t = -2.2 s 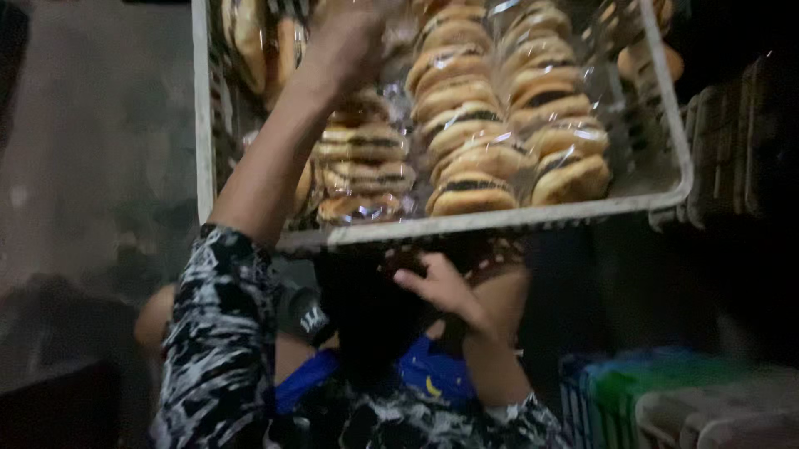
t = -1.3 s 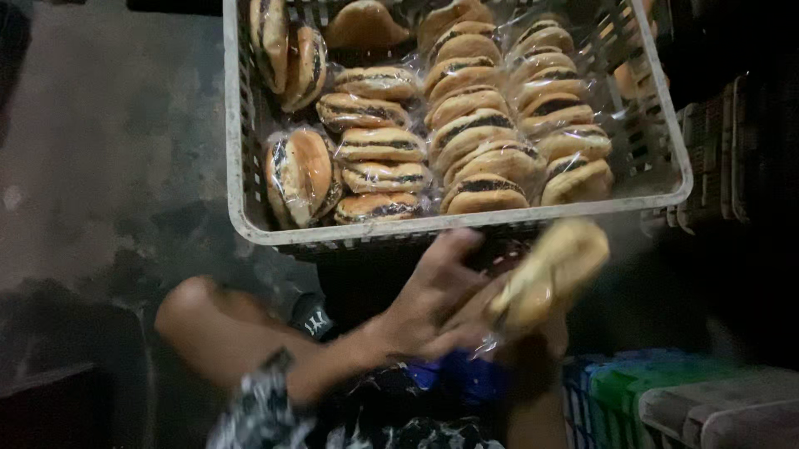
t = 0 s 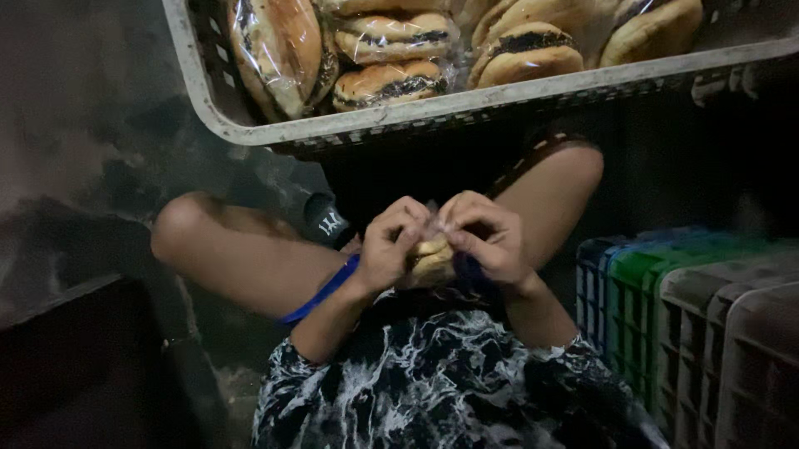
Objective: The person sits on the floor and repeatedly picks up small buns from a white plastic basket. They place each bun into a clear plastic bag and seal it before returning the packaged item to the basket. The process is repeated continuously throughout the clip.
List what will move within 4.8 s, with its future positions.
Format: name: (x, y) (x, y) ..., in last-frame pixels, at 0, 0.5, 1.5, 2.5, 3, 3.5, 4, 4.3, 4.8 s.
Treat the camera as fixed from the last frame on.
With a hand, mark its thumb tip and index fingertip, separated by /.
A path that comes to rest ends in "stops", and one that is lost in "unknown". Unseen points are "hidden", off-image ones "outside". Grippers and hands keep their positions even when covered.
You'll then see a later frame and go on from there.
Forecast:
filled bun in clear bag: (431, 258) (435, 261) (455, 258) (402, 201) (426, 232) (394, 134) outside stops
filled bun in clear bag: outside outside outside outside outside outside outside outside (404, 225)
left hand: (423, 229)/(424, 237) (423, 247)/(414, 241) (440, 255)/(457, 237) (396, 203)/(397, 189) (437, 265)/(424, 229) (391, 147)/(371, 66) outside outside (399, 264)/(391, 181)
right hand: (449, 236)/(444, 220) (437, 233)/(433, 222) (526, 233)/(527, 208) (559, 243)/(555, 243) (440, 219)/(430, 185) (437, 190)/(426, 157) (447, 182)/(452, 176) (460, 174)/(448, 160) (461, 236)/(455, 214)

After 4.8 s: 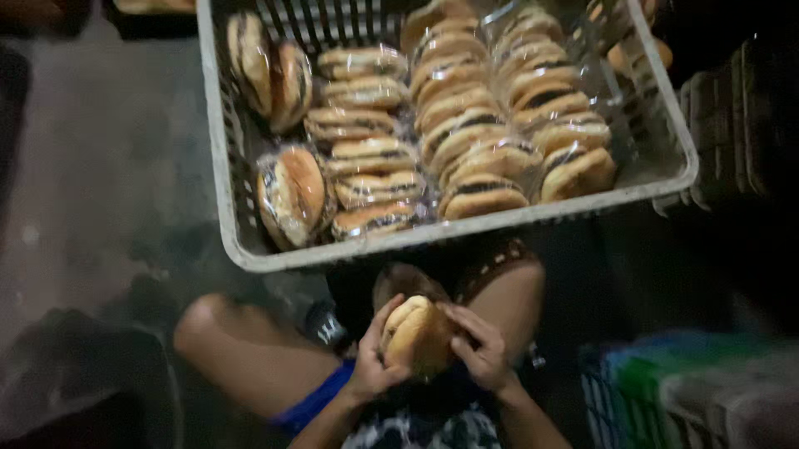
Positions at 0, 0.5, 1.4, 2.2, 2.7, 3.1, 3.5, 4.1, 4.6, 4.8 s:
filled bun in clear bag: (416, 334) (416, 379) (419, 389) (421, 374) (444, 356) (437, 315) (446, 339) (482, 346) (383, 103) (353, 45)
left hand: (407, 362)/(399, 294) (409, 398)/(416, 341) (409, 366)/(393, 358) (412, 380)/(412, 362) (405, 364)/(409, 350) (366, 348)/(374, 332) (362, 339)/(362, 326) (451, 376)/(446, 358) (423, 137)/(407, 124) (478, 130)/(480, 108)
right hand: (461, 337)/(454, 319) (452, 349)/(448, 361) (412, 356)/(417, 346) (422, 378)/(431, 348) (505, 294)/(517, 281) (408, 248)/(409, 234) (442, 268)/(441, 264) (455, 327)/(437, 300) (462, 301)/(447, 283) (460, 298)/(449, 283)

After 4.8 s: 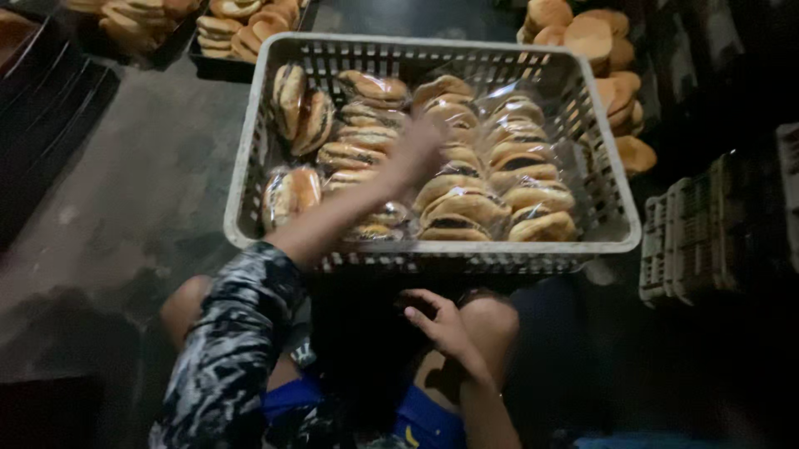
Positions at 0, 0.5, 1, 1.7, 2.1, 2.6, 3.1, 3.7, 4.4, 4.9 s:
filled bun in clear bag: (453, 229) (476, 237) (360, 354) (322, 350) (354, 364) (363, 396) (388, 403) (378, 344) (388, 337) (405, 282)
left hand: (450, 161)/(454, 143) (446, 267)/(448, 256) (343, 366)/(354, 307) (328, 356)/(335, 338) (354, 354)/(356, 342) (355, 382)/(358, 378) (392, 380)/(390, 372) (364, 310)/(371, 312) (366, 322)/(374, 311) (403, 243)/(410, 242)
right hand: (408, 310)/(403, 295) (463, 297)/(458, 278) (408, 336)/(408, 338) (331, 347)/(342, 332) (364, 349)/(370, 338) (372, 385)/(368, 374) (475, 381)/(489, 391) (488, 448)/(495, 445) (381, 304)/(383, 289) (407, 295)/(410, 260)

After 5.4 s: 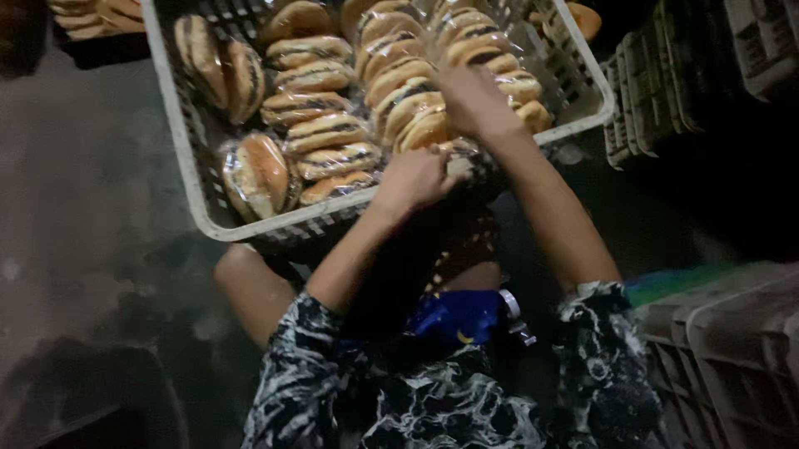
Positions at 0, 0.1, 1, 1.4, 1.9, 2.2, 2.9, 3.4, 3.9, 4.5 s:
filled bun in clear bag: (452, 162) (449, 157) (425, 172) stops
filled bun in clear bag: (427, 131) (422, 130) (441, 290) (426, 314) (419, 330) (439, 344) (427, 328) (405, 307) (405, 292) (424, 277)
left hand: (467, 173)/(444, 152) (467, 177)/(441, 160) (413, 309)/(413, 269) (421, 312)/(418, 279) (411, 304)/(410, 303) (424, 312)/(412, 297) (423, 320)/(422, 314) (399, 300)/(397, 294) (393, 284)/(394, 279) (413, 273)/(411, 260)
right hand: (447, 101)/(438, 84) (447, 112)/(438, 95) (482, 304)/(476, 307) (439, 275)/(429, 284) (427, 299)/(420, 283) (425, 300)/(429, 294) (486, 295)/(496, 289) (480, 278)/(494, 272) (521, 316)/(521, 322) (413, 239)/(410, 216)

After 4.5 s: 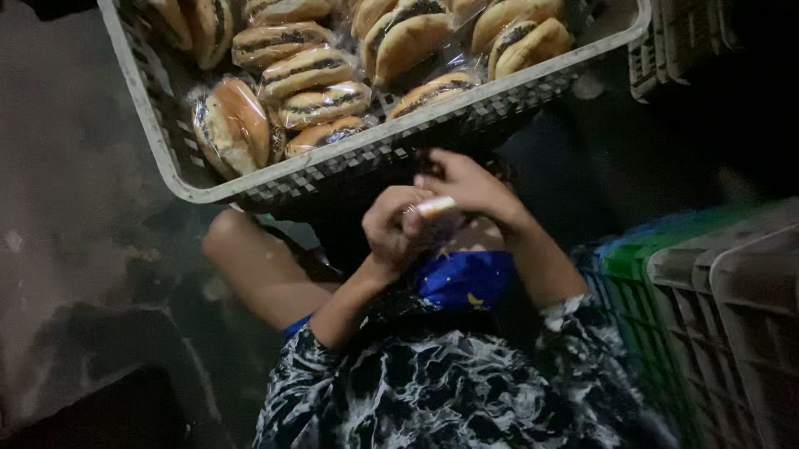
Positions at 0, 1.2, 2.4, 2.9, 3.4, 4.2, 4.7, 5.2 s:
filled bun in clear bag: (434, 217) (433, 79) stops
filled bun in clear bag: (408, 40) (457, 34) (444, 241) (460, 252) (447, 294) (455, 278) (431, 238) (458, 236)
left hand: (421, 212)/(419, 198) (439, 52)/(441, 33) (452, 252)/(445, 225) (454, 238)/(448, 227) (441, 278)/(442, 279) (441, 260)/(441, 256) (421, 232)/(420, 239) (453, 232)/(448, 217)
right hand: (422, 177)/(419, 153) (634, 95)/(654, 79) (464, 238)/(463, 218) (463, 226)/(476, 217) (453, 286)/(444, 267) (511, 217)/(511, 210) (544, 251)/(544, 253) (451, 215)/(460, 210)

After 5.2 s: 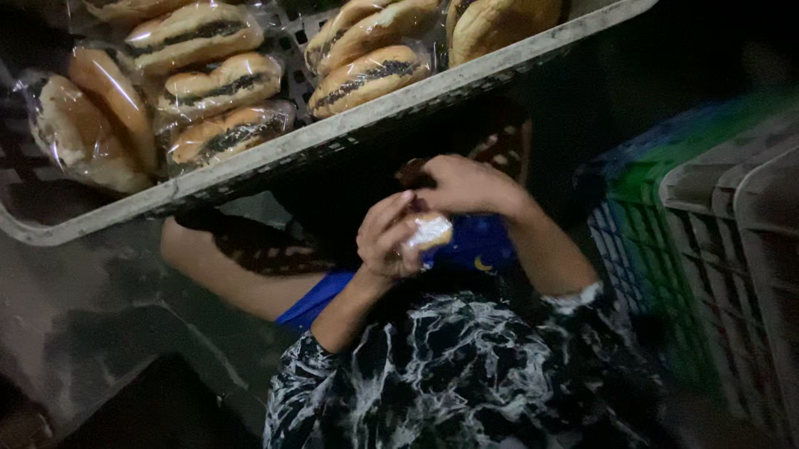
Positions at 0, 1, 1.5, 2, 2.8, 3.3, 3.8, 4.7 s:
filled bun in clear bag: (426, 233) outside outside stops
filled bun in clear bag: outside outside (400, 159) (398, 248) (412, 260) (429, 281) (445, 261) (404, 233)
left hand: (416, 240)/(410, 219) (383, 5)/outside (399, 219)/(360, 125) (381, 265)/(390, 206) (404, 247)/(401, 240) (419, 252)/(418, 251) (437, 241)/(428, 233) (378, 223)/(383, 208)
right hand: (420, 195)/(431, 183) outside (434, 202)/(430, 168) (469, 228)/(465, 242) (411, 239)/(413, 226) (428, 243)/(421, 241) (528, 150)/(536, 150) (538, 203)/(540, 206)

